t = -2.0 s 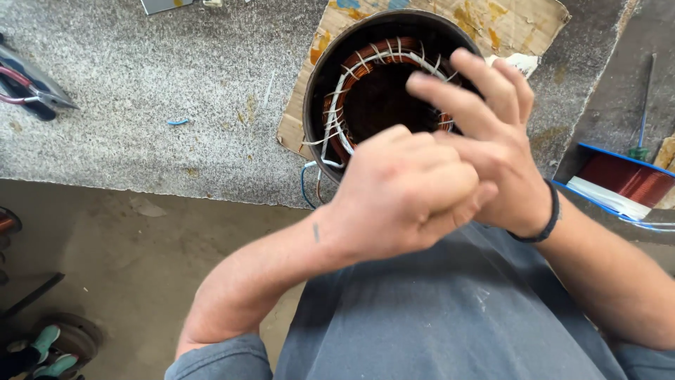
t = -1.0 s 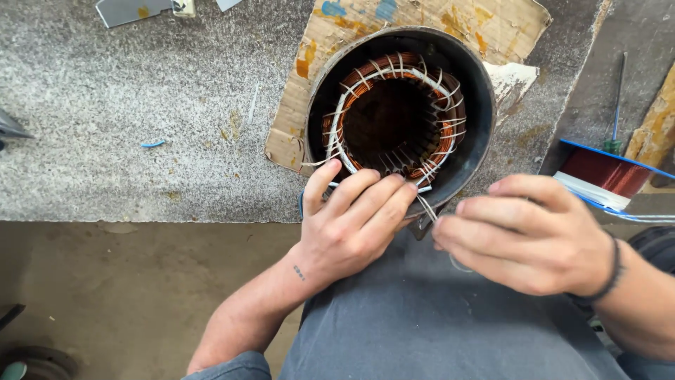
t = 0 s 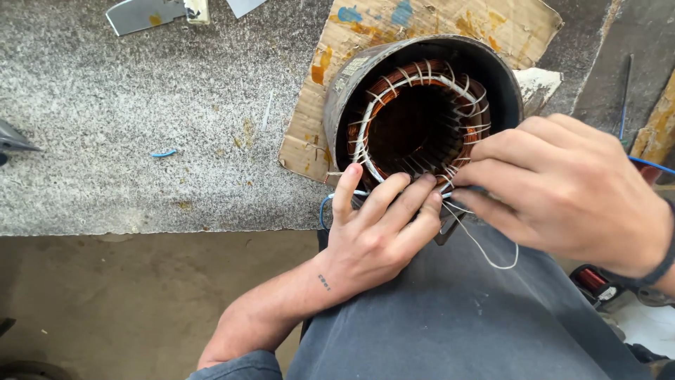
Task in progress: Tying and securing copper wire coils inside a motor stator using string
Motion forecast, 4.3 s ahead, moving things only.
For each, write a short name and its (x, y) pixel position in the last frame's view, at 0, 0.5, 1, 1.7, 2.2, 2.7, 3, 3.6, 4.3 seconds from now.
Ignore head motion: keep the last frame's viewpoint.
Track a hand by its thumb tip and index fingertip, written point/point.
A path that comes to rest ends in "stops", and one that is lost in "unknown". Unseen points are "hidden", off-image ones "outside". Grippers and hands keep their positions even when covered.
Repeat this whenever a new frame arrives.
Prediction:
motor stator with copper coils in metal housing: (422, 127) (424, 130) (421, 131) (421, 134) (429, 134) (435, 130) (440, 131) (456, 136) (456, 136)
white lacing string: (487, 256) (487, 259) (486, 253) (457, 200) (448, 201) (450, 255) (476, 263) (487, 199) (523, 166)
left hand: (431, 202)/(431, 206) (432, 204)/(432, 208) (431, 205)/(432, 208) (429, 208)/(430, 207) (434, 209)/(434, 202) (426, 210)/(427, 217) (459, 208)/(445, 197) (462, 195)/(460, 166) (514, 179)/(476, 199)
right hand: (455, 193)/(464, 175) (466, 180)/(479, 193) (469, 191)/(481, 189) (482, 206)/(478, 213) (465, 201)/(464, 204) (445, 217)/(496, 237) (421, 123)/(457, 173) (505, 198)/(522, 231) (567, 104)/(578, 53)

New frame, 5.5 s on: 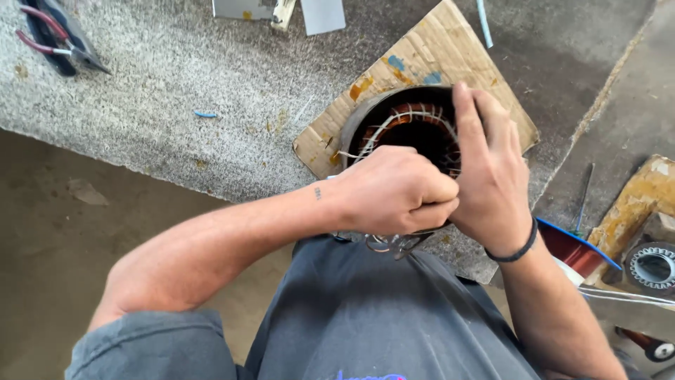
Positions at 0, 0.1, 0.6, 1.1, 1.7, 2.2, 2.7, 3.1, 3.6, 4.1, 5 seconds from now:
motor stator with copper coils in metal housing: (410, 154) (415, 156) (427, 163) (420, 161) (410, 157) (401, 158) (399, 156) (400, 155) (400, 151) (402, 154) (400, 146)
white lacing string: hidden hidden (473, 216) (466, 232) (454, 259) (455, 266) (456, 264) (451, 262) (451, 262) (449, 266) (457, 267)
left hand: (453, 207)/(419, 205) (469, 214)/(427, 213) (441, 218)/(456, 186) (419, 228)/(411, 209) (415, 233)/(414, 203) (411, 228)/(408, 203) (404, 218)/(403, 206) (404, 222)/(404, 205) (398, 210)/(402, 205) (404, 227)/(403, 206) (398, 207)/(399, 209)
right hand: (443, 162)/(461, 91) (441, 176)/(439, 121) (435, 215)/(428, 203) (431, 231)/(430, 233) (469, 217)/(453, 211) (421, 201)/(428, 206) (431, 199)/(447, 204) (422, 209)/(430, 199) (431, 200)/(454, 226) (421, 220)/(444, 216) (432, 213)/(452, 216)

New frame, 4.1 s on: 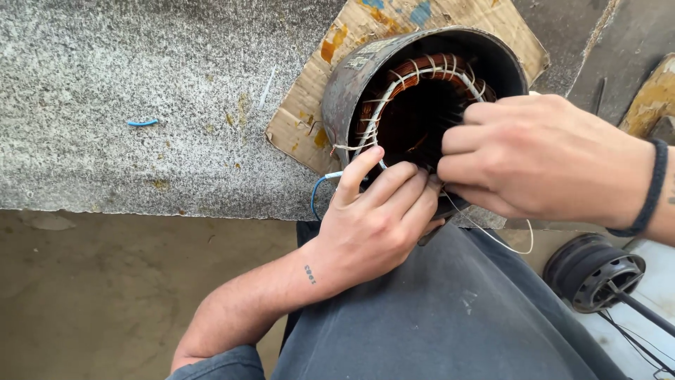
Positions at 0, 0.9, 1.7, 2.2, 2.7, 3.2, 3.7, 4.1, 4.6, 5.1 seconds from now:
white lacing string: (503, 244) (513, 243) (475, 256) (465, 265) (469, 260) (470, 257) (469, 257) (475, 230) (461, 227) (454, 183)
left hand: (446, 212)/(434, 183) (433, 190)/(429, 188) (435, 195)/(433, 177) (439, 198)/(439, 176) (436, 197)/(440, 176) (440, 196)/(439, 178) (441, 198)/(438, 182) (439, 200)/(434, 183) (450, 214)/(438, 179) (454, 217)/(440, 185)
right hand: (452, 190)/(479, 181) (460, 178)/(484, 177) (471, 174)/(476, 187) (470, 176)/(474, 185) (481, 182)/(475, 195) (472, 177)/(479, 188) (460, 177)/(462, 174) (471, 180)/(465, 177) (484, 182)/(481, 191) (438, 193)/(473, 208)

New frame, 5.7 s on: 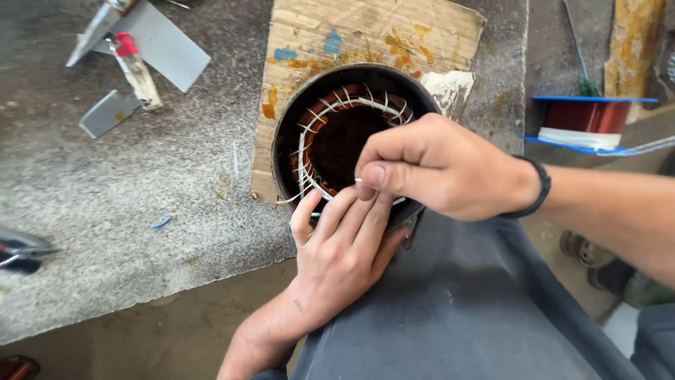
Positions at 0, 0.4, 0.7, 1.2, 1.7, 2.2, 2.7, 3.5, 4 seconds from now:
motor stator with copper coils in metal housing: (356, 147) (353, 146) (353, 146) (353, 146) (349, 140) (356, 133) (358, 130) (359, 140) (359, 147)
white lacing string: (364, 183) (408, 203) (419, 216) (450, 166) (454, 167) (416, 188) (437, 220) (448, 237) (438, 262)
left hand: (408, 227)/(388, 193) (418, 197)/(415, 193) (430, 211)/(423, 218) (442, 171)/(405, 207) (452, 178)/(414, 199) (410, 199)/(396, 213) (428, 228)/(399, 229) (453, 250)/(408, 248) (449, 292)/(411, 299)
right hand: (367, 178)/(364, 195) (426, 201)/(414, 208) (441, 215)/(425, 227) (404, 145)/(347, 85) (383, 97)/(342, 52) (416, 193)/(398, 158) (413, 174)/(410, 173) (414, 219)/(394, 190) (422, 216)/(384, 213)

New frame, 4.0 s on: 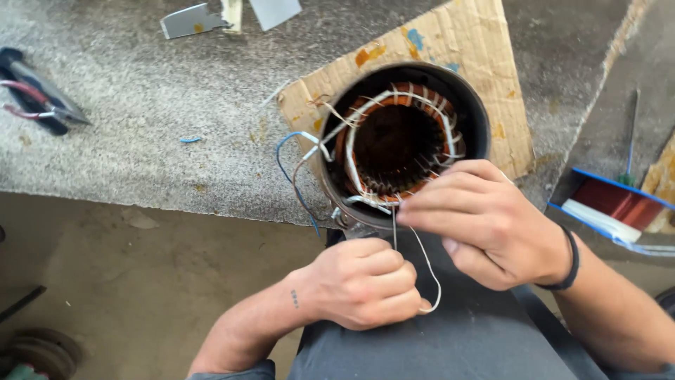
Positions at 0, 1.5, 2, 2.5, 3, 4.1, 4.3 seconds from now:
motor stator with copper coils in metal housing: (403, 146) (396, 138) (384, 139) (388, 142) (388, 144) (395, 148) (398, 147)
white lacing string: (432, 274) (388, 273) (374, 275) (370, 268) (376, 258) (397, 228) (389, 204)
stained cardboard sheet: (411, 116) (411, 116) (411, 116) (411, 116) (411, 116) (417, 116) (431, 116)
left hand: (433, 304)/(393, 298) (388, 229)/(389, 200) (372, 218)/(382, 202) (382, 227)/(384, 203) (385, 231)/(384, 202) (387, 228)/(385, 207) (385, 231)/(371, 219)
right hand: (434, 229)/(400, 212) (395, 200)/(403, 192) (404, 202)/(420, 202) (402, 203)/(422, 206) (400, 199)/(407, 171) (406, 252)/(400, 264) (413, 217)/(390, 247)

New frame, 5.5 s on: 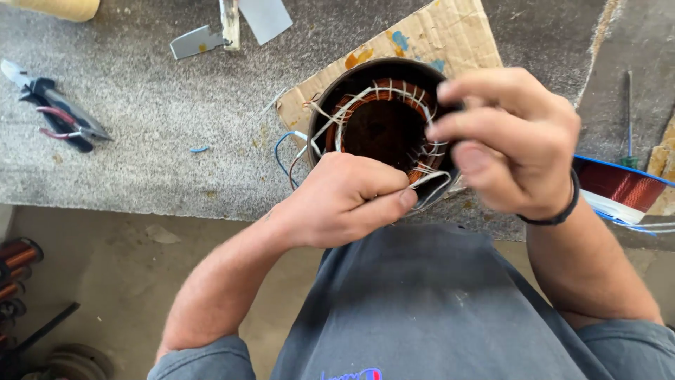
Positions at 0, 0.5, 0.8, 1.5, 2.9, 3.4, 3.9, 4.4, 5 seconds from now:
motor stator with copper coils in metal housing: (386, 135) (378, 130) (374, 126) (381, 127) (368, 127) (360, 129) (367, 131) (374, 133) (378, 139)
white lacing string: (435, 176) (429, 161) (425, 164) (418, 211) (391, 224) (415, 230) (406, 214) (414, 218) (405, 199)
stained cardboard sheet: (399, 106) (391, 104) (388, 105) (388, 108) (375, 107) (375, 107) (375, 107) (381, 112) (396, 118)
left hand: (411, 196)/(371, 205) (436, 189)/(397, 198) (433, 193)/(405, 207) (428, 236)/(402, 237) (375, 212)/(370, 185) (375, 214)/(363, 190) (384, 210)/(365, 189) (380, 215)/(376, 187) (391, 224)/(380, 193)
right hand: (444, 152)/(424, 141) (392, 135)/(372, 79) (389, 143)/(367, 102) (400, 166)/(393, 187) (420, 231)/(404, 229) (387, 193)/(392, 182) (400, 201)/(408, 161) (411, 245)/(416, 235) (413, 195)/(404, 228)

